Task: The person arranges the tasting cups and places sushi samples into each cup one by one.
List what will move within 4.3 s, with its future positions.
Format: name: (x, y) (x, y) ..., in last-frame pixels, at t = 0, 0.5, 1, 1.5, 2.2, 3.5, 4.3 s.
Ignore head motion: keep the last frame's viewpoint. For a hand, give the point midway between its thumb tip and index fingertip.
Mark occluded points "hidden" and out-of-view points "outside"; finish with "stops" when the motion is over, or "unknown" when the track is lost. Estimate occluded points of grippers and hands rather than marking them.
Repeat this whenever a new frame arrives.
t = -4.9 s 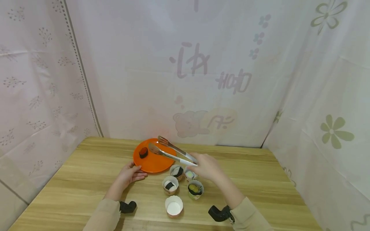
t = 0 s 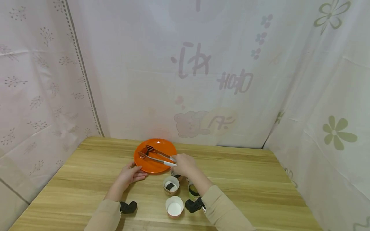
metal tongs with white handles: (159, 157) (159, 157) (159, 157) (159, 157) (161, 156) (165, 156) (170, 161)
right hand: (176, 164) (177, 164) (177, 164) (177, 164) (179, 163) (185, 163) (190, 168)

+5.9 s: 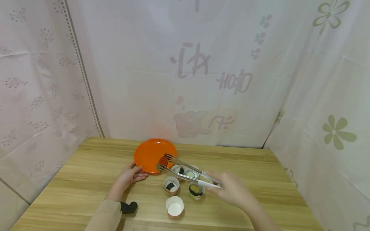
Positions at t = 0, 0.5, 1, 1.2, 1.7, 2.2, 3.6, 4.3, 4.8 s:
metal tongs with white handles: (190, 173) (196, 177) (201, 184) (202, 186) (207, 194) (208, 201) (208, 212) stops
red roe sushi piece: (164, 162) (168, 166) (170, 172) (171, 174) (174, 182) (176, 190) (176, 202) (175, 202) (175, 205)
right hand: (211, 181) (218, 185) (222, 191) (225, 194) (230, 200) (231, 208) (231, 217) stops

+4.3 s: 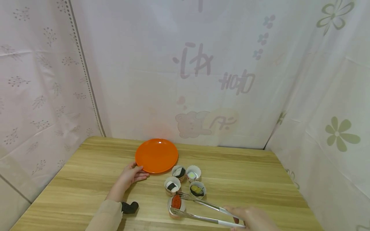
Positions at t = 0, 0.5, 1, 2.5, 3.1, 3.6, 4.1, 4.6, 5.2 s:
metal tongs with white handles: (209, 212) (209, 212) (209, 210) (219, 187) (225, 180) (230, 177) (235, 174) stops
right hand: (231, 218) (230, 217) (231, 217) (239, 202) (243, 197) (247, 193) (250, 191) (250, 189) (248, 189)

